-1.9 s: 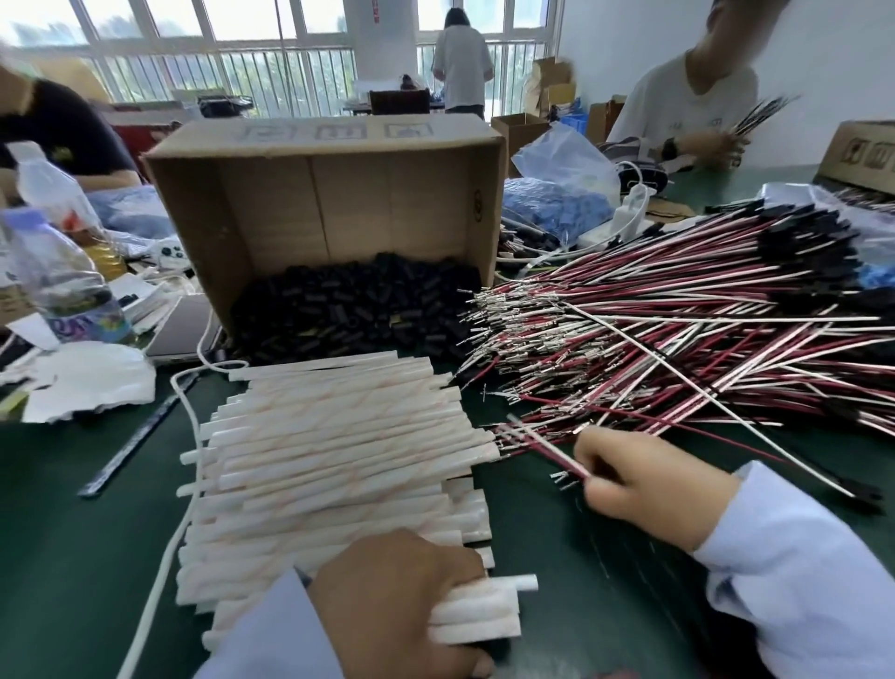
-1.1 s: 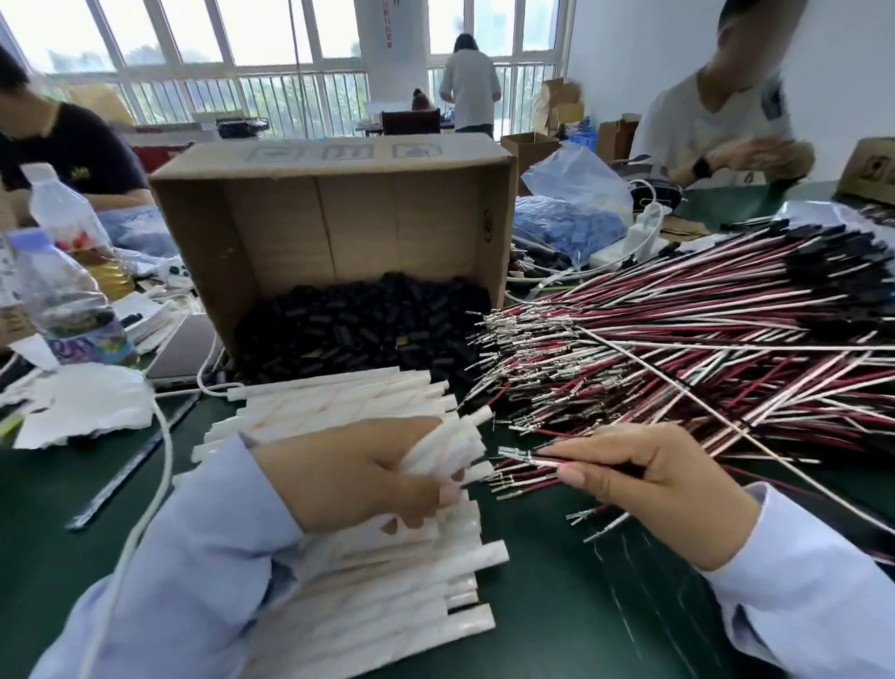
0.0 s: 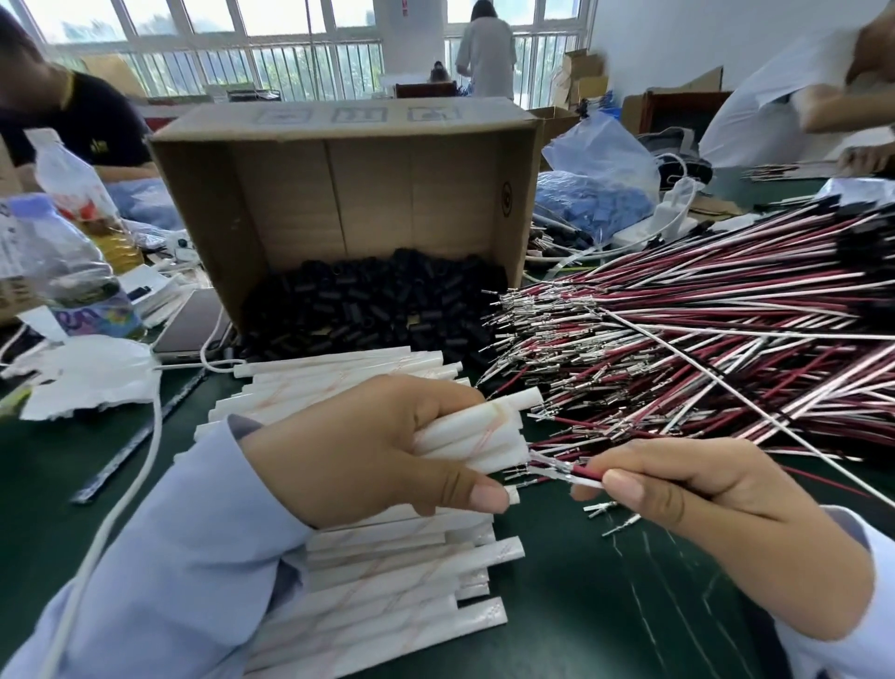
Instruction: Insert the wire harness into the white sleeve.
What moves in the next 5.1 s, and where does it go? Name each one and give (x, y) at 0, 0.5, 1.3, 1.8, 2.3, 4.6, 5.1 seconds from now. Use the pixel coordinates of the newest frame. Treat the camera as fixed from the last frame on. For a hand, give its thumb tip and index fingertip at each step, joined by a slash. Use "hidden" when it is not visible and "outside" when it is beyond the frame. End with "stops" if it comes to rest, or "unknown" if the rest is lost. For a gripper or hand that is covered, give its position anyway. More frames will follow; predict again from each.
bunch of white sleeves: (473, 434) (479, 448) (457, 424) (448, 409) (452, 422) hidden hidden
red, white and black wire harness: (588, 464) (589, 481) (577, 484) (552, 483) (559, 491) hidden hidden
left hand: (521, 507)/(480, 476) (514, 514)/(514, 501) (502, 492)/(474, 496) (498, 518)/(489, 467) (494, 546)/(484, 483) unknown

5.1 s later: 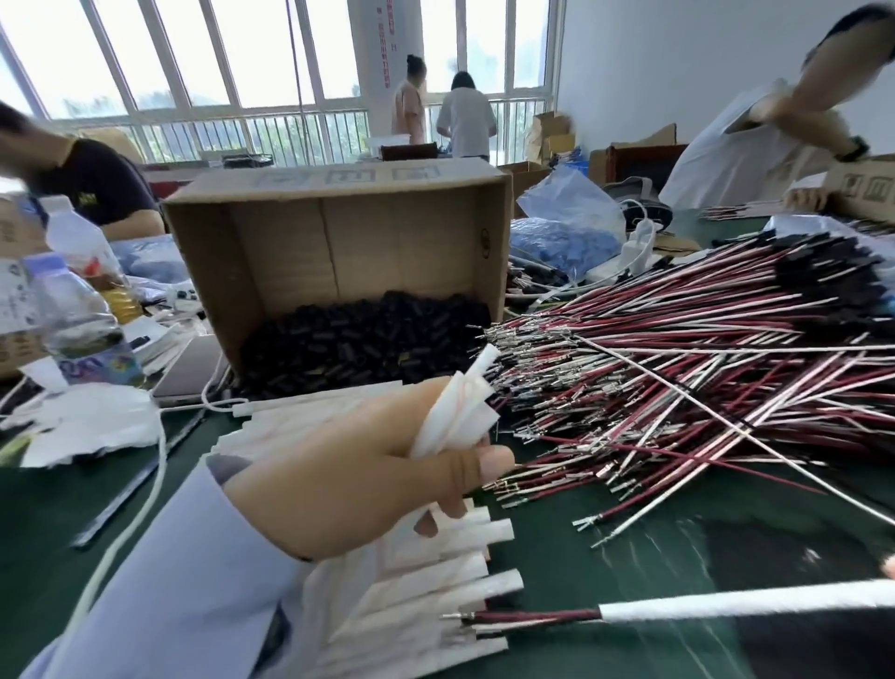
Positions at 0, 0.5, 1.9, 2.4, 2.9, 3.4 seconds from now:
bunch of white sleeves: hidden hidden (511, 443) (494, 432) (482, 412) (478, 423)
red, white and black wire harness: hidden hidden (587, 472) (610, 446) (607, 468) (600, 493)

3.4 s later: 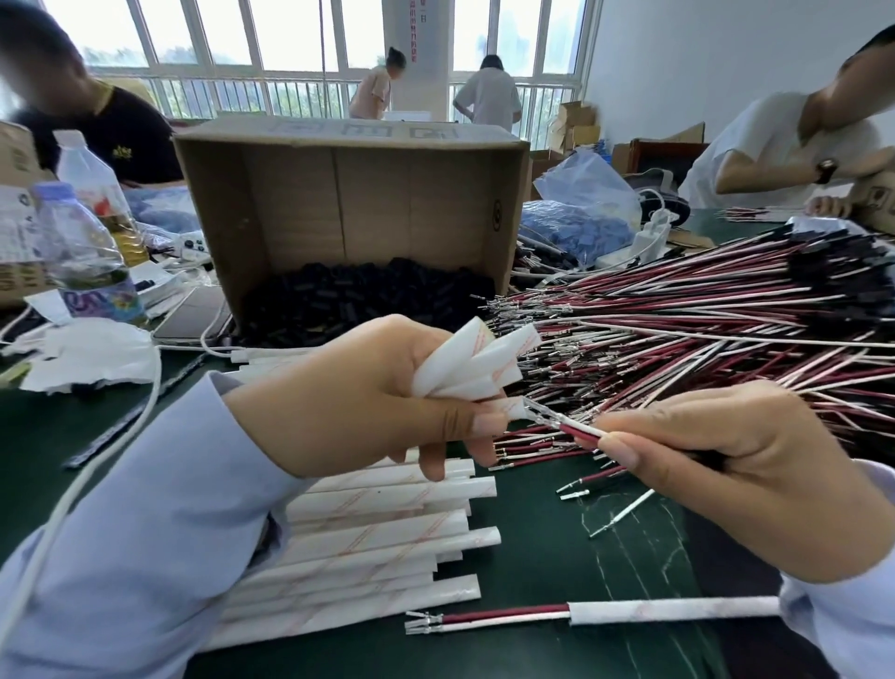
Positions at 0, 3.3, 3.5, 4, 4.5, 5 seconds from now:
bunch of white sleeves: (471, 367) (543, 439) (499, 375) (514, 388) (511, 395) (505, 383)
red, white and black wire harness: (585, 433) (636, 656) stops
red, white and black wire harness: hidden (586, 490) (612, 364) (604, 418) (599, 440) (599, 434)
left hand: (513, 419)/(498, 415) (589, 513)/(589, 487) (562, 405)/(534, 420) (580, 466)/(560, 459) (580, 497)/(552, 474) (596, 473)/(544, 459)
right hand: (613, 452)/(585, 438) (547, 451)/(535, 463) (632, 372)/(589, 370) (606, 431)/(595, 412) (635, 454)/(603, 451) (609, 449)/(586, 439)

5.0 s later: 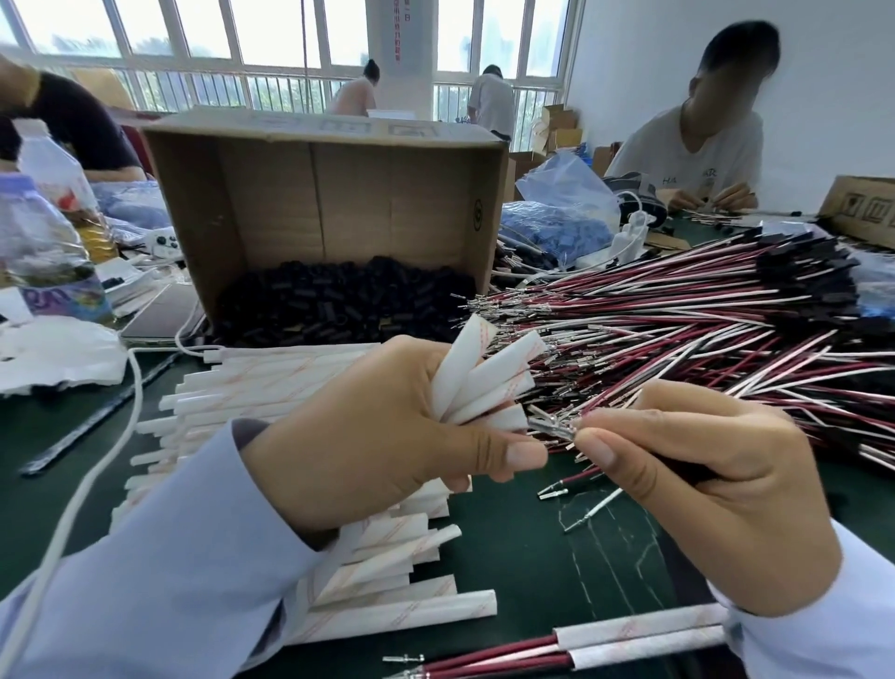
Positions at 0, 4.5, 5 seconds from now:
bunch of white sleeves: (478, 381) (512, 460) (522, 479)
red, white and black wire harness: (571, 431) (614, 601) (614, 601)
red, white and black wire harness: hidden (722, 416) (673, 445)
left hand: (566, 471)/(517, 457) (555, 479)/(552, 493) unknown
right hand: (581, 447)/(558, 437) (732, 428)/(737, 404) unknown

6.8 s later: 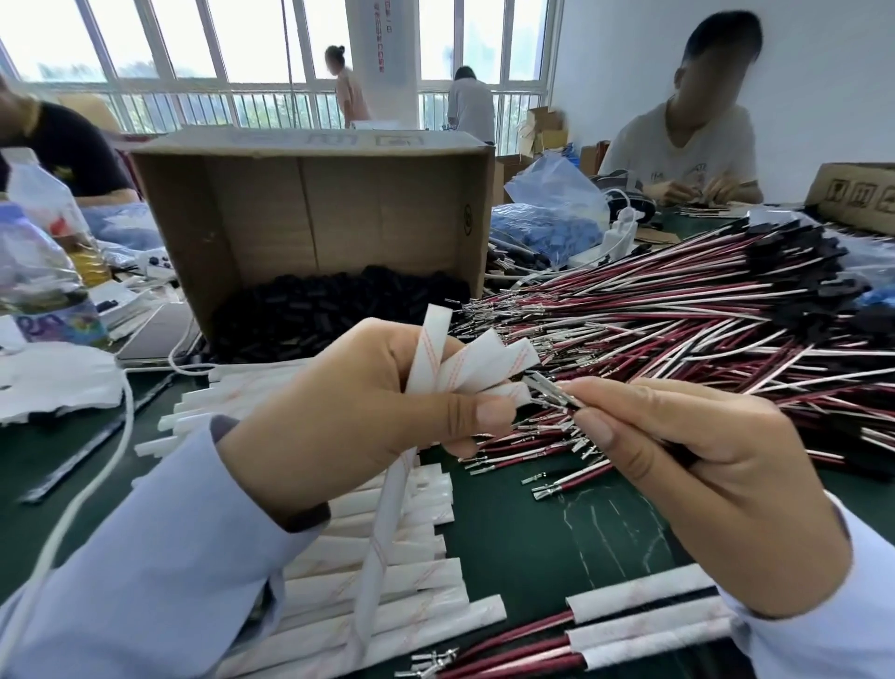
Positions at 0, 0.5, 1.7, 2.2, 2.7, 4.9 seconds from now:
bunch of white sleeves: (461, 370) (466, 384) (461, 437) (457, 423) (517, 481) (600, 622)
red, white and black wire harness: (566, 400) (565, 429) hidden (519, 463) (602, 513) (646, 603)
left hand: (514, 424)/(509, 423) (531, 439)/(494, 435) (506, 521)/(506, 509) (498, 484)/(477, 478) (584, 502)/(513, 443) (585, 627)/(596, 562)
right hand: (579, 423)/(558, 384) (570, 446)/(530, 417) unknown

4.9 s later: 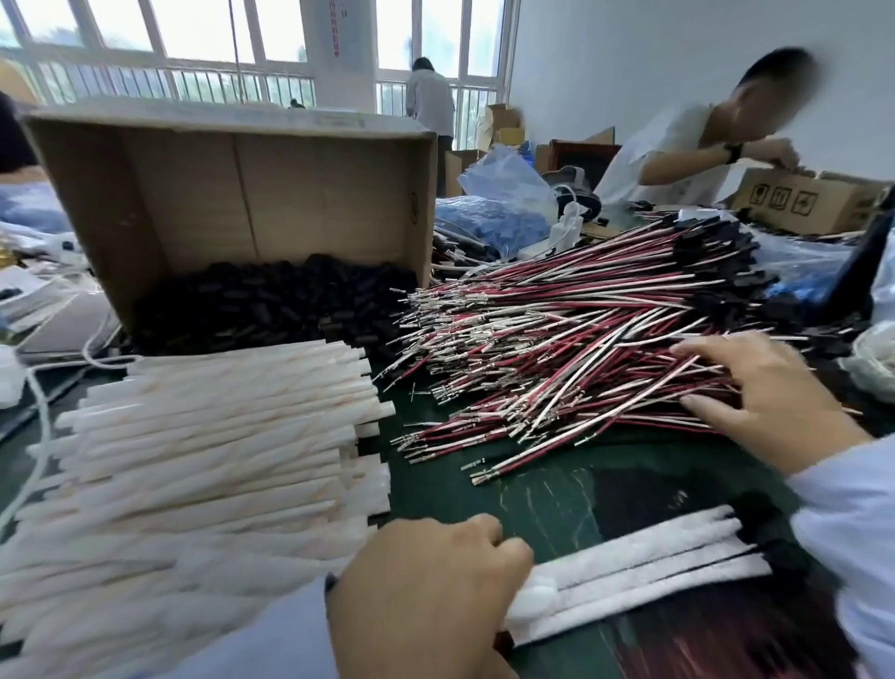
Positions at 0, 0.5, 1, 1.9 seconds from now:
bunch of white sleeves: (529, 599) (521, 568) (512, 531) (443, 386)
red, white and black wire harness: (643, 392) (605, 431) (535, 500) (533, 393)

